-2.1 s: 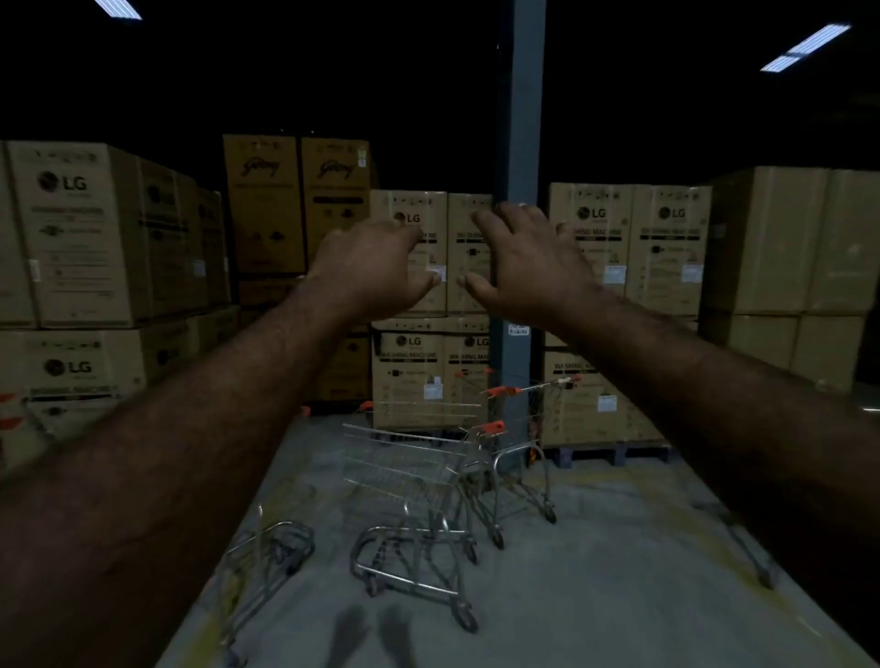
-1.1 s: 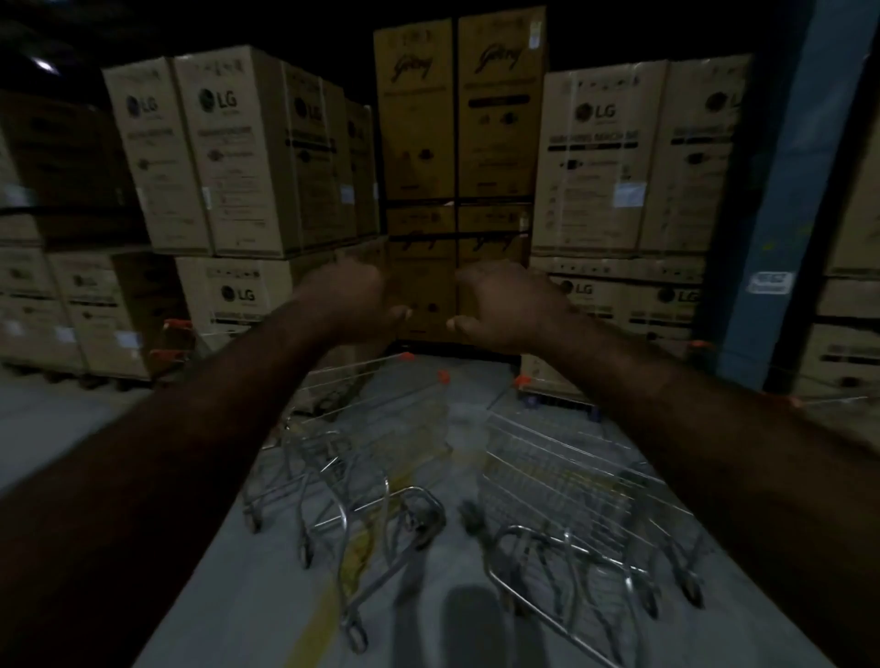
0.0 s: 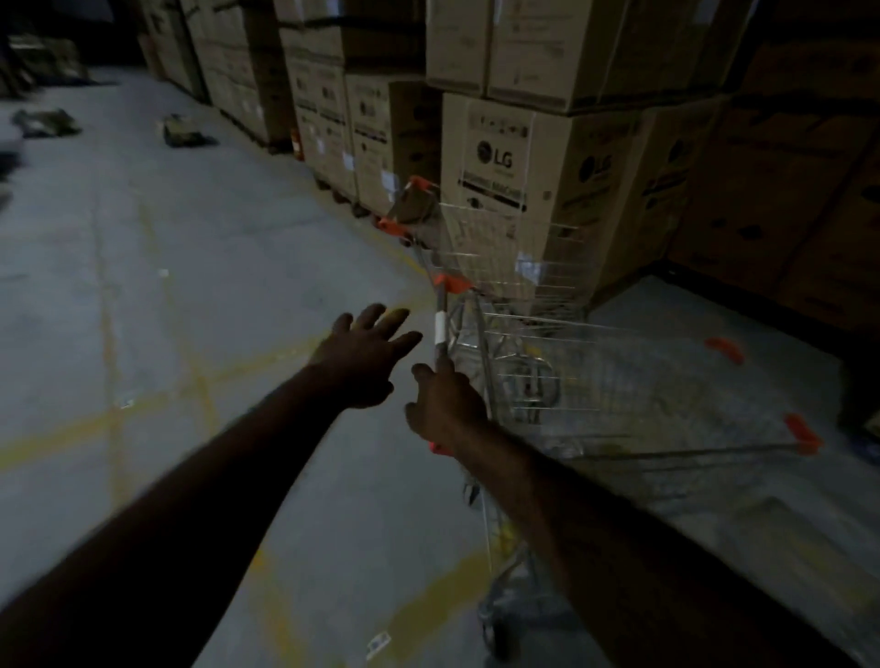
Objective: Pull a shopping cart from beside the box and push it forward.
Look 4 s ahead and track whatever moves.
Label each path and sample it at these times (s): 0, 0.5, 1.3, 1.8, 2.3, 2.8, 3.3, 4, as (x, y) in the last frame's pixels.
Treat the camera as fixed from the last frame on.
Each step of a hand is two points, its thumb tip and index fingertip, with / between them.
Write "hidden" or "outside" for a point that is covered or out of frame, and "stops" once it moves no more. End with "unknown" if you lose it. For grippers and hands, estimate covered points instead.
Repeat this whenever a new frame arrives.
wire shopping cart with red corners and white handle label: (605, 427) (575, 387) (541, 364) (462, 379) (355, 437) (182, 530) outside hidden
left hand: (390, 384)/(416, 325) (423, 367)/(455, 346) (427, 417)/(423, 401) (350, 513)/(350, 465) (296, 591)/(282, 599) outside outside unknown
right hand: (408, 403)/(418, 372) (427, 438)/(425, 425) (460, 482)/(462, 464) (392, 511)/(358, 463) (397, 587)/(332, 568) (286, 627)/(282, 614) outside outside

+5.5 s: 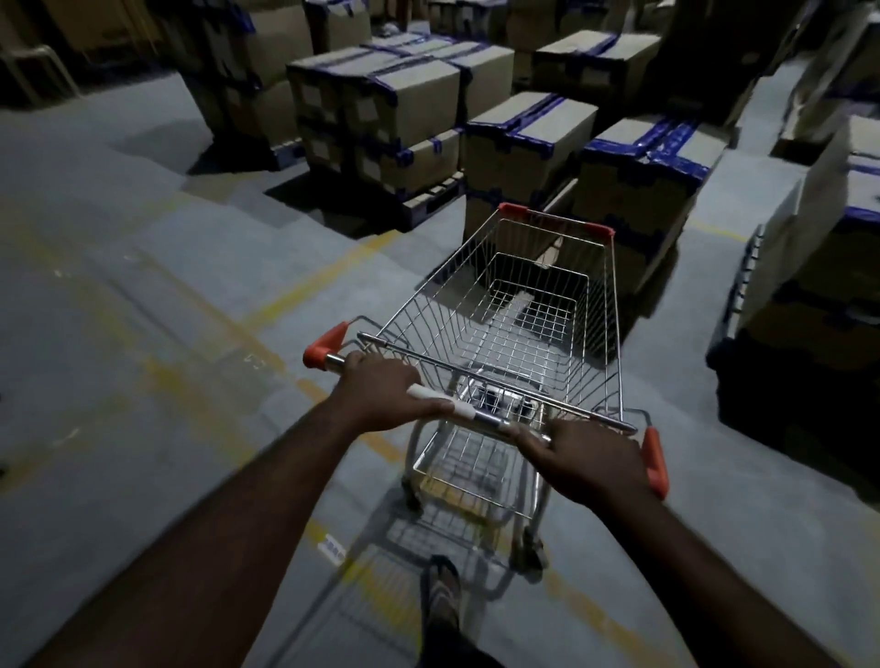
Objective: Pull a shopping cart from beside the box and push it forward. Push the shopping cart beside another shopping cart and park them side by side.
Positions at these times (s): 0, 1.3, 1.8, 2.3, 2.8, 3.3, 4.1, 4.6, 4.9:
wire shopping cart with red corners and white handle label: (509, 333) (338, 196) (322, 170) (324, 166) (325, 159) (259, 258) stops
left hand: (454, 402)/(407, 400) (242, 172)/(239, 160) (232, 140)/(226, 134) (238, 136)/(234, 139) (233, 131)/(229, 123) (163, 121)/(159, 115) outside outside outside
right hand: (511, 424)/(548, 449) (266, 180)/(274, 177) (252, 154)/(258, 148) (251, 143)/(260, 143) (245, 141)/(255, 143) (171, 133)/(185, 123) outside outside outside

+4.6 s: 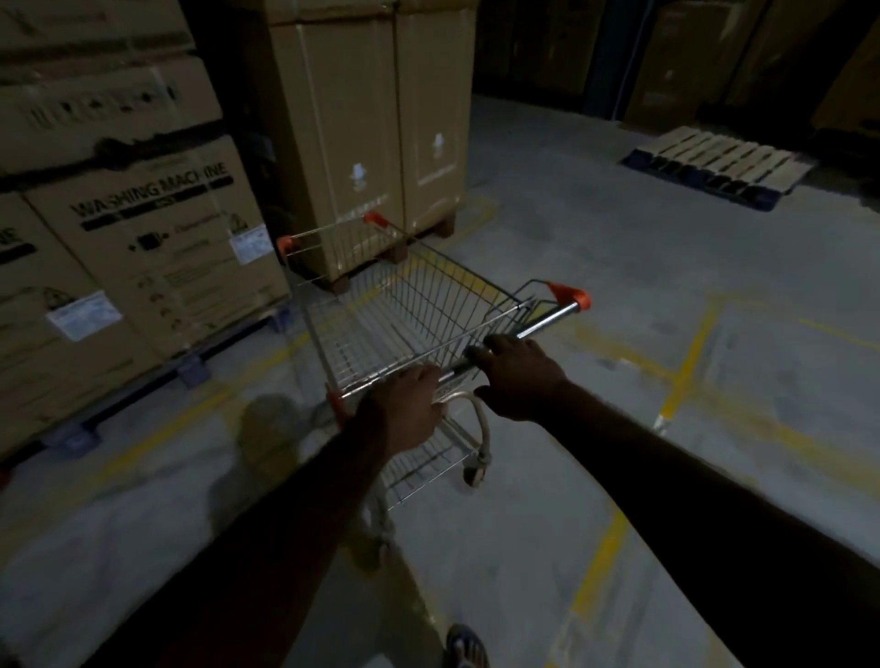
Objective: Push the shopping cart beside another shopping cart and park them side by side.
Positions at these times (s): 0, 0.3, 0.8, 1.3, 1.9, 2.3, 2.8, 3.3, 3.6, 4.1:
wire shopping cart with red corners and chrome handle: (406, 331) (419, 301) (388, 342) (268, 428) (42, 613) outside outside hidden hidden hidden
left hand: (445, 403)/(442, 371) (463, 373)/(447, 357) (354, 438)/(381, 400) (263, 542)/(271, 506) outside outside outside unknown
right hand: (476, 390)/(468, 347) (473, 356)/(470, 351) (404, 410)/(410, 399) (305, 501)/(299, 475) outside/(133, 653) outside outside unknown

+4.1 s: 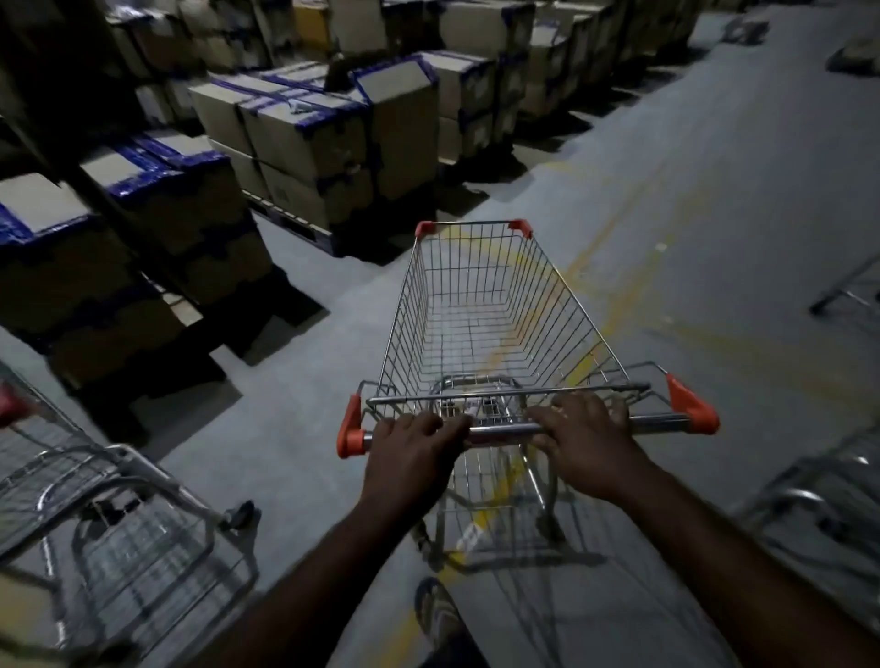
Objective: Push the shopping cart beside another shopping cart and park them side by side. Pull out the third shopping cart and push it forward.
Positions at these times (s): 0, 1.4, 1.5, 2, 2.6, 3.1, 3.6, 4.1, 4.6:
wire shopping cart with red corners and chrome handle: (481, 337) (260, 231) (243, 227) (172, 217) (135, 218) (251, 266) stops
left hand: (458, 440)/(465, 417) (294, 223)/(286, 250) (277, 222)/(272, 250) (184, 216)/(186, 244) (166, 194)/(134, 186) (325, 133)/(314, 112) (576, 103)/(588, 65) outside outside
right hand: (532, 431)/(524, 402) (322, 220)/(311, 211) (308, 218)/(297, 211) (244, 219)/(217, 198) (189, 211)/(167, 190) (345, 144)/(351, 125) (592, 115)/(625, 89) outside outside

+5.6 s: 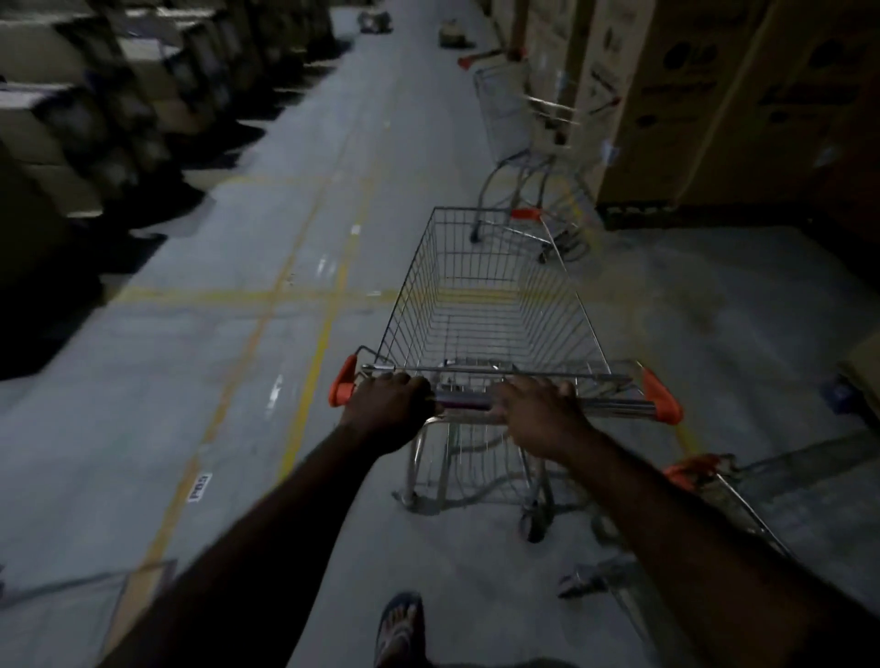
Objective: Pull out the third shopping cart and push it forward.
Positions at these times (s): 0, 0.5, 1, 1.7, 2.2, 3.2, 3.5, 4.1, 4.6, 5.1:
wire shopping cart with one red front corner: (488, 317) (375, 323) (241, 313) (91, 310) outside outside outside outside outside outside
left hand: (437, 403)/(421, 393) (373, 435)/(347, 400) (253, 392)/(231, 382) (134, 353)/(94, 349) (75, 303)/(8, 300) outside outside outside outside outside
right hand: (501, 407)/(489, 385) (415, 399)/(409, 375) (291, 362)/(293, 349) (147, 309)/(149, 315) (71, 282)/(60, 277) outside outside outside outside outside

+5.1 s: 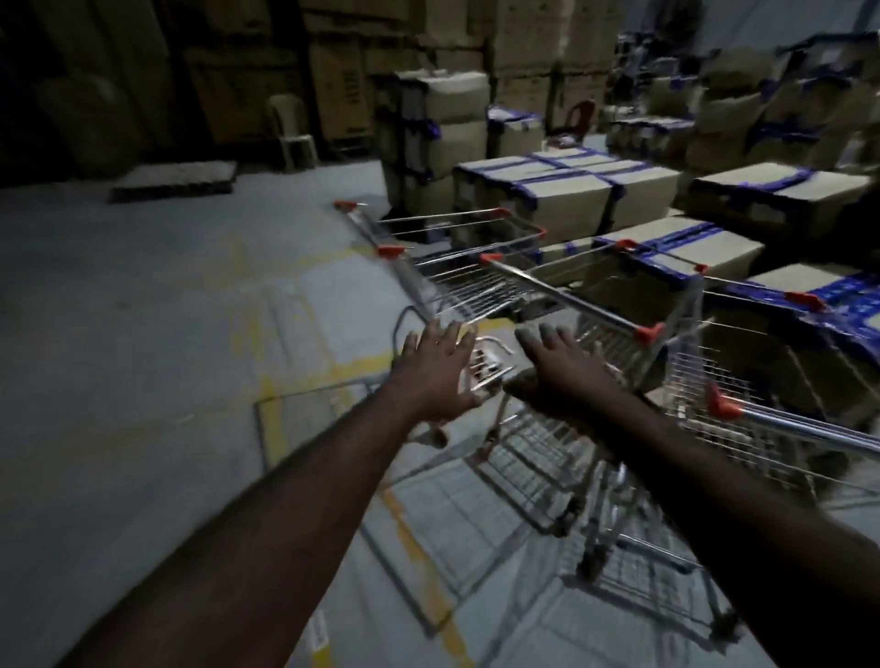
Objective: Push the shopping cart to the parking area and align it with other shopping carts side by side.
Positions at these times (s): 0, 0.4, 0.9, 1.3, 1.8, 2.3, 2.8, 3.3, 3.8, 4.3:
left hand: (484, 393)/(472, 322) (97, 450)/(66, 383) outside outside outside outside outside outside outside outside
right hand: (504, 379)/(519, 322) (111, 410)/(133, 344) outside outside outside outside outside outside outside outside

